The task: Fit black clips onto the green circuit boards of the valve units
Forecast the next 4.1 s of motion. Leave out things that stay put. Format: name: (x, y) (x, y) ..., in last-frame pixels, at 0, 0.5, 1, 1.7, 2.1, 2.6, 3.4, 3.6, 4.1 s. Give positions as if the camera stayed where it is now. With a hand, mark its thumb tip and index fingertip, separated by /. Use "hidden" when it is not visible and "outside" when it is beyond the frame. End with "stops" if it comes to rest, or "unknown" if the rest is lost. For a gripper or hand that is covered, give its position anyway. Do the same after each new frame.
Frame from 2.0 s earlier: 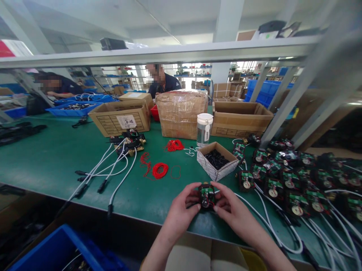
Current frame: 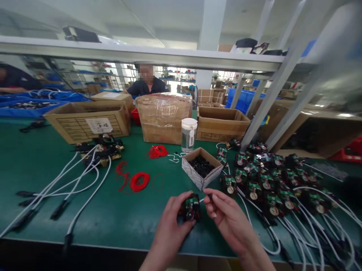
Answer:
small black clip: (210, 197) (208, 207) (206, 205) (199, 209) (200, 209) (202, 209) (216, 207) (212, 205) (196, 209)
right hand: (213, 195)/(205, 192) (207, 210)/(203, 197) (208, 203)/(205, 203) (201, 209)/(198, 206) unknown

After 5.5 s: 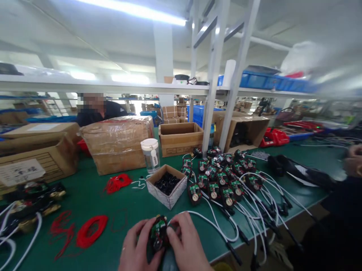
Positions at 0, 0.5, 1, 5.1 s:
valve unit with green circuit board and white cable: (159, 233) (177, 185) (189, 152) (198, 156)
right hand: (175, 232)/(169, 226) (190, 222)/(188, 223) (219, 179)/(214, 174) (181, 213)/(179, 219)

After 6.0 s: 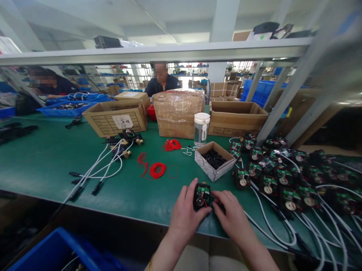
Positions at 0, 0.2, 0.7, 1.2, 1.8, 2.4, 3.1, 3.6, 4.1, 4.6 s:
thin red string piece: (174, 172) (174, 172) (174, 172) (174, 173) (177, 177) (205, 210) (206, 197) (204, 194) (203, 187) (202, 185)
left hand: (204, 208)/(197, 179) (205, 207)/(198, 180) (213, 211)/(200, 180) (169, 180)/(172, 178) (172, 178)/(174, 182) (199, 208)/(201, 216) (199, 197)/(202, 199) (199, 197)/(201, 199) (199, 190)/(200, 190) (196, 187)/(198, 188)
right hand: (216, 202)/(210, 195) (216, 202)/(211, 199) (216, 203)/(212, 198) (218, 201)/(215, 194) (221, 200)/(217, 194) (210, 214)/(206, 213) (212, 198)/(209, 202) (210, 194)/(209, 199) (211, 185)/(207, 189) (208, 184)/(205, 190)

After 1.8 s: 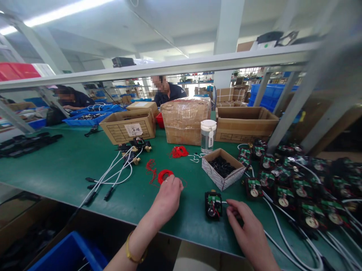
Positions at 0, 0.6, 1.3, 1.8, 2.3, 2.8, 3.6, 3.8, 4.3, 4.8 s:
thin red string piece: (184, 185) (213, 222) (214, 207) (212, 204) (211, 197) (209, 194) (209, 193) (209, 191) (213, 191) (213, 191)
left hand: (179, 185)/(182, 190) (207, 219)/(209, 228) (207, 207)/(210, 209) (207, 207)/(209, 210) (207, 199)/(207, 199) (203, 196)/(206, 197) (203, 192)/(205, 196) (201, 192)/(204, 194) (209, 194)/(214, 194) (208, 190)/(210, 192)
right hand: (230, 211)/(226, 204) (219, 226)/(215, 225) (220, 208)/(218, 213) (219, 204)/(217, 210) (219, 194)/(215, 199) (216, 194)/(213, 199) (218, 191)/(215, 196) stops

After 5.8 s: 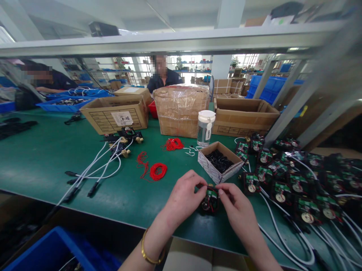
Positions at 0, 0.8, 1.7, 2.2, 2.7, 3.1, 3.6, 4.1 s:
thin red string piece: (212, 188) (208, 190) (211, 192) (214, 197) (214, 192) (214, 191) (215, 189) (213, 188)
left hand: (203, 186)/(208, 189) (198, 195)/(207, 190) (201, 193)/(208, 190) (208, 197)/(212, 197) (208, 190)/(213, 192) stops
right hand: (220, 190)/(215, 190) (216, 192)/(213, 189) (220, 193)/(219, 199) (220, 198)/(218, 204) (220, 195)/(219, 201) (220, 194)/(220, 200) (219, 193)/(218, 189) (217, 190)/(215, 194)

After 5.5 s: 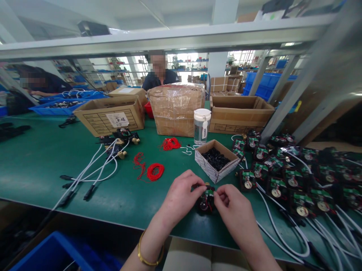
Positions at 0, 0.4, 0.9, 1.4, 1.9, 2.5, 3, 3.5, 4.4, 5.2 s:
left hand: (204, 187)/(206, 190) (194, 191)/(203, 189) (198, 192)/(206, 191) (197, 192)/(207, 191) (196, 194)/(201, 196) (198, 188)/(202, 191) (195, 189)/(200, 191) (197, 191)/(202, 192) (200, 187)/(202, 189) (200, 183)/(202, 188)
right hand: (216, 193)/(216, 198) (218, 194)/(218, 200) (218, 193)/(217, 196) (215, 196)/(213, 204) (214, 195)/(213, 204) (216, 193)/(216, 200) (216, 192)/(217, 199) (215, 193)/(217, 199) (212, 188)/(213, 189) (212, 186)/(210, 189)

